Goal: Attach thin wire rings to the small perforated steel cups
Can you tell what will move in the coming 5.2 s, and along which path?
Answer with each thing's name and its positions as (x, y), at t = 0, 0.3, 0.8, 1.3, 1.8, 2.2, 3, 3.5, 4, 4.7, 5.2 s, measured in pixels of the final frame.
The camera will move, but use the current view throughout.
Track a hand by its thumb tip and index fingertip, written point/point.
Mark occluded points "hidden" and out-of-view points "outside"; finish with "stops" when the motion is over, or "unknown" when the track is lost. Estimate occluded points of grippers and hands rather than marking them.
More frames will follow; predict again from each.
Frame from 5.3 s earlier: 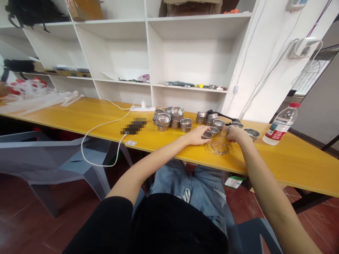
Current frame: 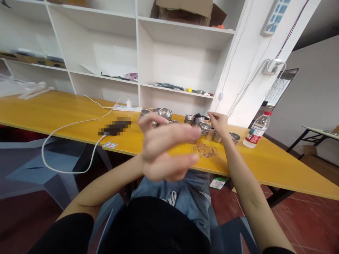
right hand: (208, 113)/(207, 119) (198, 120)/(197, 125) (196, 127)/(192, 127) (197, 127)/(194, 130) (195, 128)/(194, 133) (195, 128)/(195, 133) (194, 127)/(193, 132) (193, 128)/(192, 132) (193, 128)/(192, 132) (195, 121)/(198, 128) (196, 119)/(200, 127)

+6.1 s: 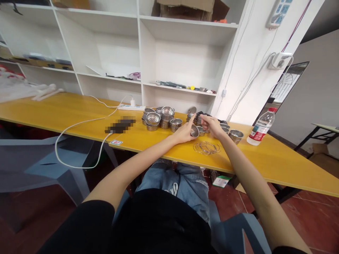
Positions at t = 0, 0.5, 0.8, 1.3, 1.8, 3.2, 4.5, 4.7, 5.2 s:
left hand: (196, 138)/(196, 113) (197, 140)/(199, 122) (197, 141)/(199, 126) (197, 141)/(200, 127) (197, 141)/(199, 127) (197, 141)/(194, 130) stops
right hand: (200, 115)/(203, 124) (200, 119)/(203, 129) (201, 120)/(205, 130) (199, 122)/(205, 132) (198, 123)/(205, 132) (195, 128)/(203, 134) (196, 127)/(199, 133) (197, 128)/(198, 131) (197, 126)/(197, 129)

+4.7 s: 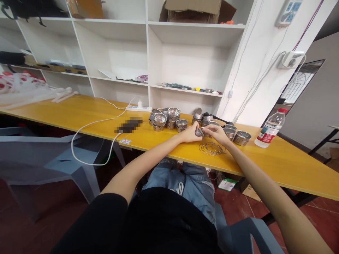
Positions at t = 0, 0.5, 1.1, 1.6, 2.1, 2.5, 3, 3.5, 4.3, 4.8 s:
small perforated steel cup: (199, 132) (200, 132) (199, 134) (171, 133) (172, 130) (173, 129) (170, 126) stops
left hand: (201, 139)/(197, 129) (203, 137)/(199, 130) (203, 140)/(195, 136) (177, 137)/(169, 141) (177, 135)/(171, 139) (176, 135)/(175, 136) (181, 143)/(185, 140) (182, 136)/(187, 133) (178, 131)/(182, 129) (200, 132)/(201, 124)
right hand: (203, 129)/(203, 132) (203, 127)/(202, 130) (200, 130)/(200, 132) (201, 131)/(202, 135) (209, 130)/(209, 133) (204, 132)/(204, 133) (201, 135)/(202, 137) (200, 135)/(202, 138) (199, 135)/(202, 138) (203, 132)/(202, 131)

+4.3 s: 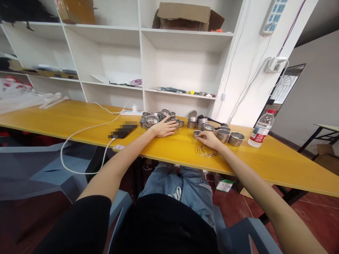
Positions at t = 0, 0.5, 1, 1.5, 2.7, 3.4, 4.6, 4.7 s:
thin wire ring: hidden hidden hidden (207, 146) (206, 139) (202, 134) stops
left hand: (174, 134)/(177, 132) (196, 135)/(196, 126) (194, 137)/(189, 136) (192, 138)/(189, 135) (194, 139)/(190, 136) (195, 140)/(199, 127) (196, 141)/(199, 131) (196, 141)/(199, 131)
right hand: (195, 137)/(198, 141) (199, 134)/(197, 133) (200, 145)/(204, 145) (204, 147)/(208, 147) (205, 139)/(204, 137) (200, 131)/(201, 132) stops

